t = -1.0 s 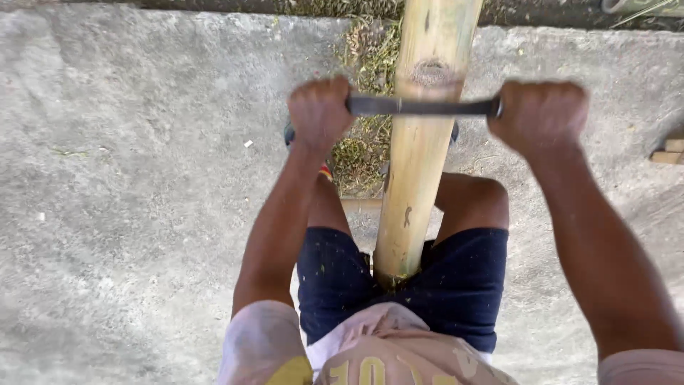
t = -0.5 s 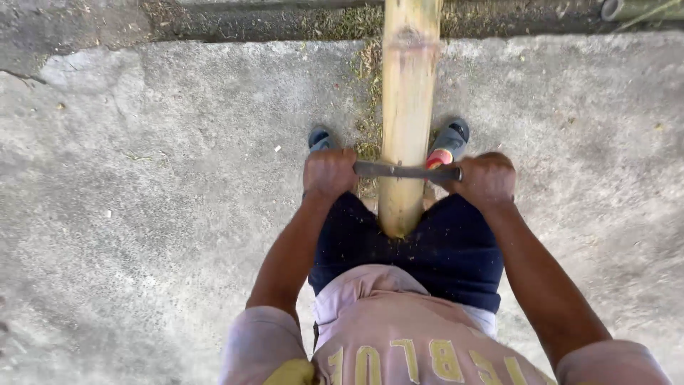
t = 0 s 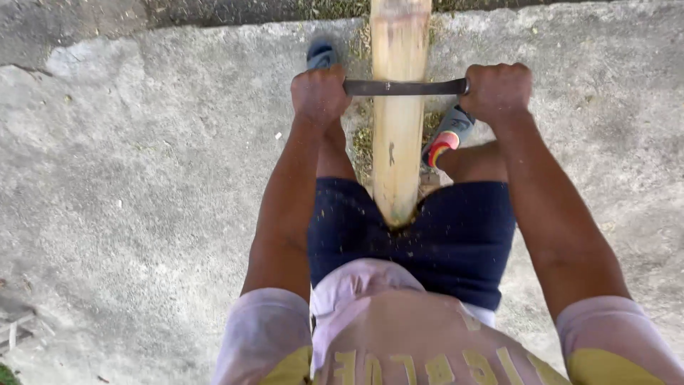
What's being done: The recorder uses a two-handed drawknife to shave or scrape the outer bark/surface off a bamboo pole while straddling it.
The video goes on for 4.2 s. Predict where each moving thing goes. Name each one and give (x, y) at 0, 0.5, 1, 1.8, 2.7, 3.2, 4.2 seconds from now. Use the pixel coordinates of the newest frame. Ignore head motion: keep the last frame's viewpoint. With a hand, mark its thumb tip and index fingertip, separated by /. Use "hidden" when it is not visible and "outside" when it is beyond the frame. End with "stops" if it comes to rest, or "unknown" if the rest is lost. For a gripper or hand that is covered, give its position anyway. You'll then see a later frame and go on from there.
two-handled metal drawknife: (406, 88) (413, 40) (407, 37) (414, 10) (407, 118) (410, 41) (404, 9)
left hand: (339, 85)/(335, 85) (339, 44)/(336, 36) (335, 25)/(328, 23) (341, 4)/(335, 4) (346, 117)/(344, 115) (340, 41)/(334, 40) (332, 10)/(330, 2)
right hand: (466, 97)/(476, 94) (487, 51)/(501, 44) (483, 30)/(496, 32) (481, 10)/(496, 1) (466, 126)/(474, 122) unknown

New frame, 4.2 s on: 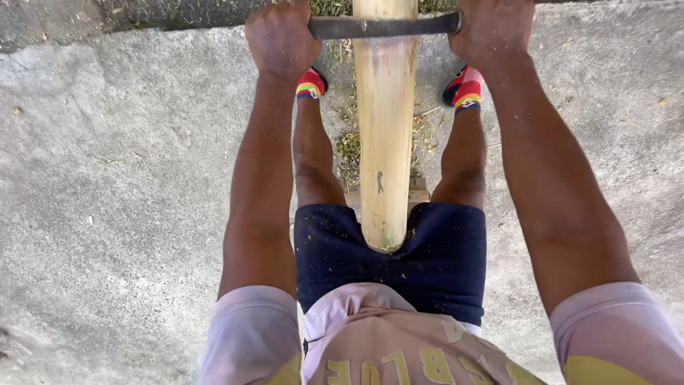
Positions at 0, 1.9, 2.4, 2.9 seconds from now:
two-handled metal drawknife: (385, 27) hidden (397, 131) (406, 14)

